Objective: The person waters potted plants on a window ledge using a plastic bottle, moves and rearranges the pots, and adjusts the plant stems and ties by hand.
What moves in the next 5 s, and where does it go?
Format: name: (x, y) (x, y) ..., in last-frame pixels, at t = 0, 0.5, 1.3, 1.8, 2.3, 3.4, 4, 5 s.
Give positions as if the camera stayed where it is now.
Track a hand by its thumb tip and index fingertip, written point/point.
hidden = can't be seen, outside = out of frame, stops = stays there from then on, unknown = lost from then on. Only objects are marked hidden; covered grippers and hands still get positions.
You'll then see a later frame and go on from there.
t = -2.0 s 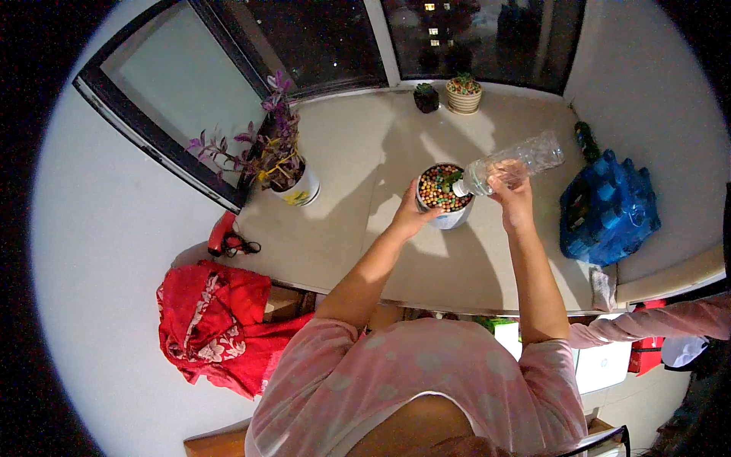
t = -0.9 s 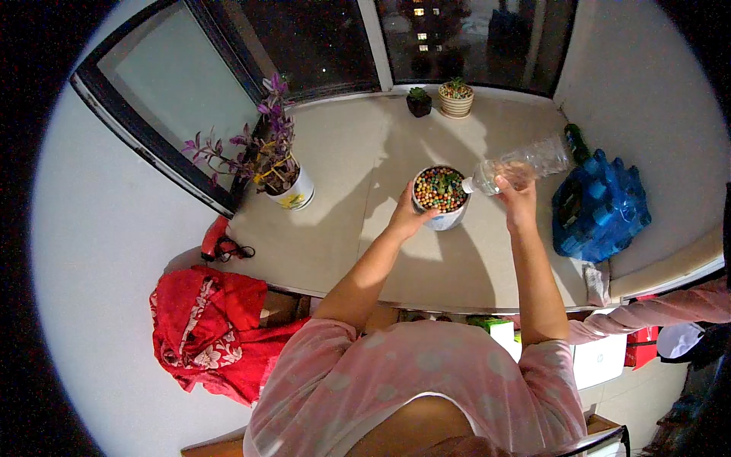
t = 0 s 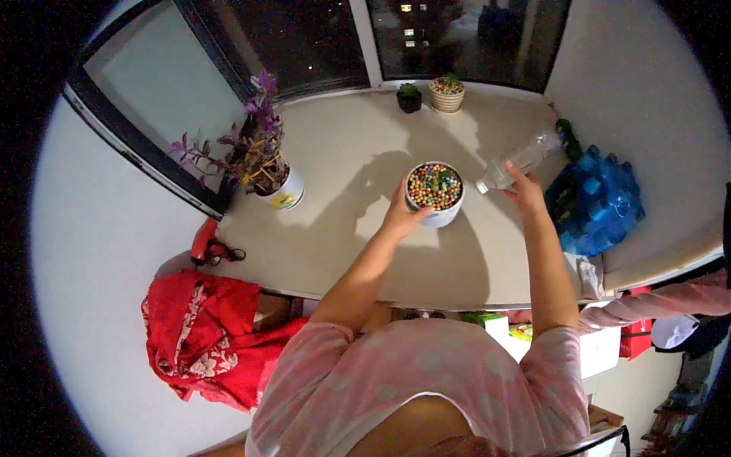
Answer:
clear plastic bottle: (517, 162) (513, 198) stops
white and blue pot with colorful pebbles: (435, 194) (435, 194) (435, 194) (435, 193) (434, 192) (448, 148) (486, 101) (493, 99)
left hand: (432, 210)/(410, 178) (433, 210)/(410, 175) (418, 200)/(394, 189) (409, 200)/(409, 198) (409, 198)/(410, 197) (423, 145)/(419, 149) (441, 167)/(434, 148) (440, 164)/(434, 146)
right hand: (510, 164)/(512, 160) (529, 185)/(508, 192) (501, 206)/(498, 208) (458, 198)/(453, 203) (454, 198)/(453, 199) (465, 161)/(462, 158) (493, 105)/(499, 119) (497, 99)/(504, 112)

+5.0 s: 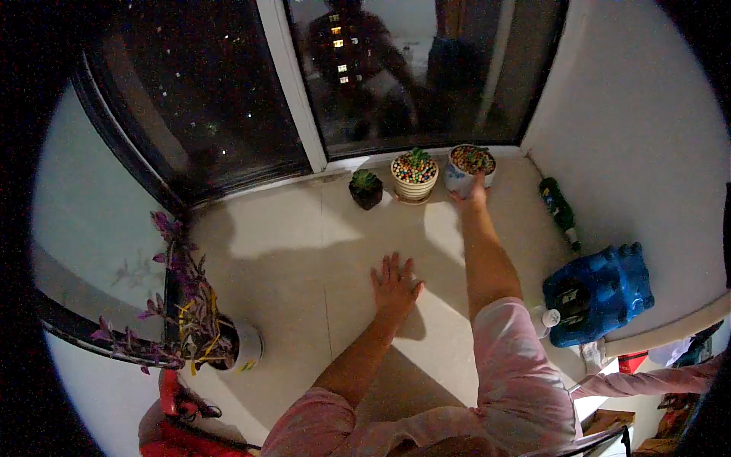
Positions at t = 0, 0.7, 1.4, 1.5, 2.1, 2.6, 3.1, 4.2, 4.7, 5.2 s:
clear plastic bottle: (540, 320) (540, 320) (540, 320) (540, 320) (540, 320) (540, 320) (540, 320) (518, 324) (511, 337) (522, 382)
white and blue pot with colorful pebbles: (471, 169) (472, 171) (470, 184) stops
purple plant in white and yellow pot: (228, 344) (228, 344) (228, 344) (228, 344) (229, 344) (269, 352) (397, 340) (422, 318) stops
left hand: (420, 283)/(408, 259) (421, 283)/(409, 261) (310, 337)/(308, 330) (273, 356)/(268, 351) (223, 359)/(226, 346) (260, 369)/(255, 356) (387, 362)/(378, 346) (425, 381)/(406, 367) (451, 383)/(444, 373) (417, 371)/(410, 360)
right hand: (477, 170)/(482, 180) (475, 180)/(479, 191) (365, 323)/(361, 310) (351, 337)/(346, 326) (381, 364)/(369, 357) (404, 372)/(391, 362) (496, 378)/(483, 367) (503, 342)/(514, 304) (496, 357)/(502, 322) (529, 355)/(540, 339)

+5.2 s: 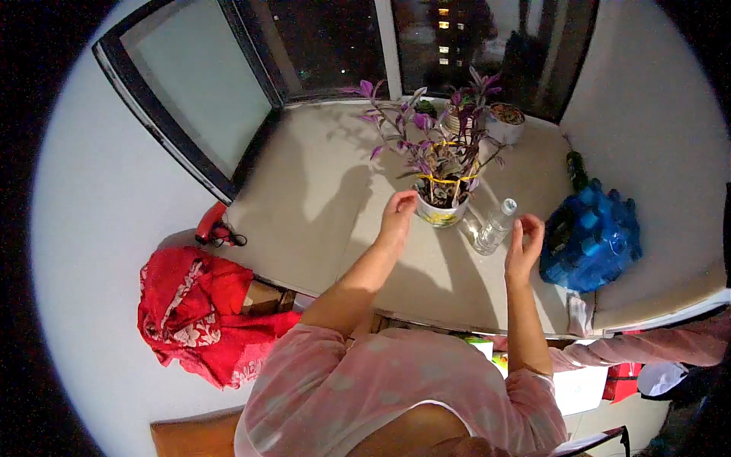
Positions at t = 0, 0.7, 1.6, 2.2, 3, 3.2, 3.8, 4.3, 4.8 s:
left hand: (416, 200)/(415, 193) (415, 163)/(409, 161) (423, 163)/(419, 161) (419, 165)/(414, 161) (430, 205)/(425, 202) (435, 207)/(431, 202) (419, 212)/(417, 208) (425, 207)/(423, 202) (414, 200)/(405, 192)
right hand: (511, 224)/(523, 215) (433, 165)/(434, 156) (434, 169)/(437, 165) (449, 202)/(449, 199) (468, 195)/(466, 197) (466, 200)/(464, 202) (456, 218)/(455, 215) (442, 206)/(448, 204) (444, 213)/(448, 208)

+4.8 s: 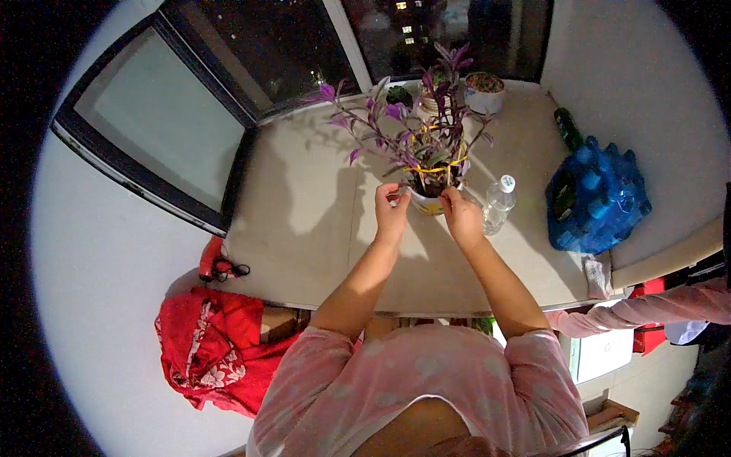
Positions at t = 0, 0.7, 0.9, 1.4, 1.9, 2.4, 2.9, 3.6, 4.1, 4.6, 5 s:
clear plastic bottle: (498, 205) (498, 205) (498, 205) (492, 204) (442, 260) (421, 254) (425, 256) (411, 256) (377, 262) (378, 270) (383, 275)
left hand: (409, 193)/(397, 186) (407, 200)/(400, 188) (410, 203)/(405, 193) (404, 197)/(397, 183) (439, 231)/(449, 245) (432, 219)/(441, 235) (427, 220)/(446, 230) (436, 217)/(464, 235) (424, 222)/(455, 235) (427, 227)/(452, 241) (427, 231)/(452, 244)
right hand: (442, 201)/(446, 194) (510, 228)/(525, 215) (497, 220)/(525, 197) (486, 222)/(501, 199) (450, 243)/(451, 240) (438, 226)/(428, 242) (440, 229)/(444, 234) (441, 231)/(454, 240) (434, 230)/(447, 239) (431, 236)/(442, 244) (435, 238)/(450, 247)

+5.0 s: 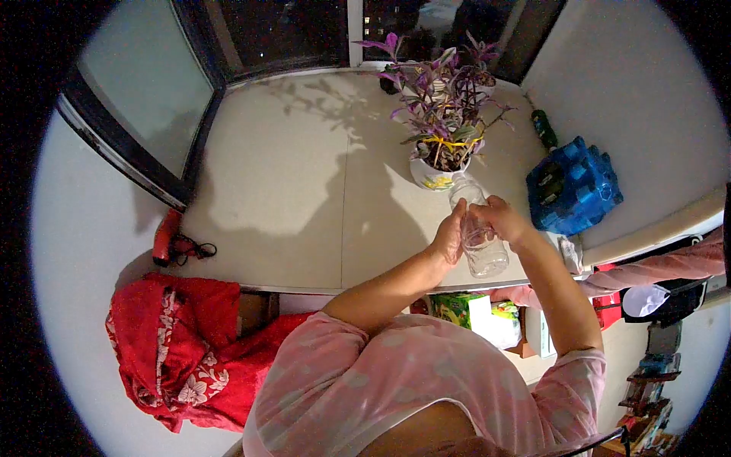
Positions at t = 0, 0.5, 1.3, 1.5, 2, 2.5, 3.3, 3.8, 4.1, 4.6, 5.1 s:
clear plastic bottle: (479, 226) (483, 236) (481, 238) (483, 238) (498, 235) (504, 227) (507, 220) (507, 224) (506, 227) (493, 231) (484, 231)
left hand: (459, 198)/(482, 212) (467, 205)/(487, 219) (467, 206)/(485, 219) (470, 207)/(488, 221) (485, 204)/(504, 221) (493, 197)/(512, 212) (497, 190)/(513, 204) (495, 193)/(512, 209) (494, 197)/(511, 212) (481, 200)/(498, 214) (471, 200)/(490, 214)
right hand: (470, 205)/(480, 214) (476, 214)/(484, 221) (472, 216)/(481, 221) (475, 217)/(484, 223) (492, 212)/(499, 221) (498, 207)/(504, 213) (500, 201)/(506, 205) (499, 202)/(504, 206) (500, 209)/(507, 212) (488, 209)/(494, 216) (477, 210)/(487, 215)

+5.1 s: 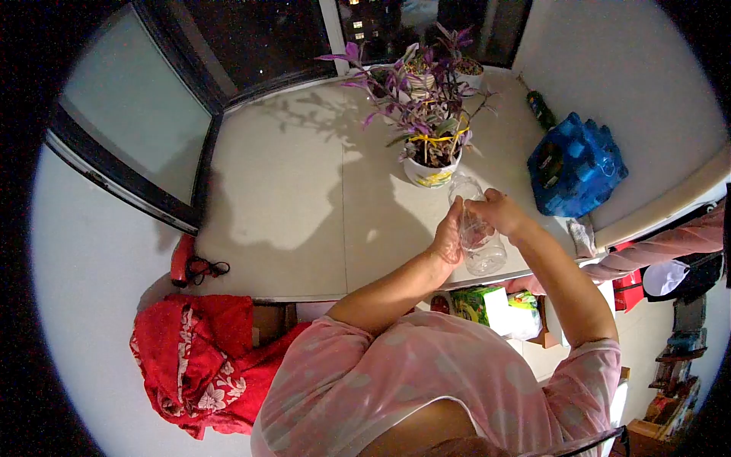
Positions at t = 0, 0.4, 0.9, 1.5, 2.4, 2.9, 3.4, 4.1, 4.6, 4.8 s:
clear plastic bottle: (476, 225) (469, 223) (467, 223) (471, 223) (470, 220) (478, 217) (487, 210) (496, 197) (503, 195) (507, 198)
left hand: (457, 195)/(479, 207) (449, 195)/(473, 207) (446, 193)/(471, 206) (452, 193)/(476, 207) (453, 190)/(476, 203) (459, 187)/(482, 202) (471, 180)/(493, 192) (481, 170)/(499, 181) (486, 170)/(504, 178) (486, 175)/(506, 182)
right hand: (467, 205)/(480, 208) (458, 202)/(473, 206) (451, 199)/(470, 206) (458, 202)/(474, 209) (455, 196)/(476, 207) (470, 197)/(481, 204) (480, 191)/(489, 197) (487, 181)/(497, 184) (495, 179)/(503, 178) (499, 180)/(507, 179)

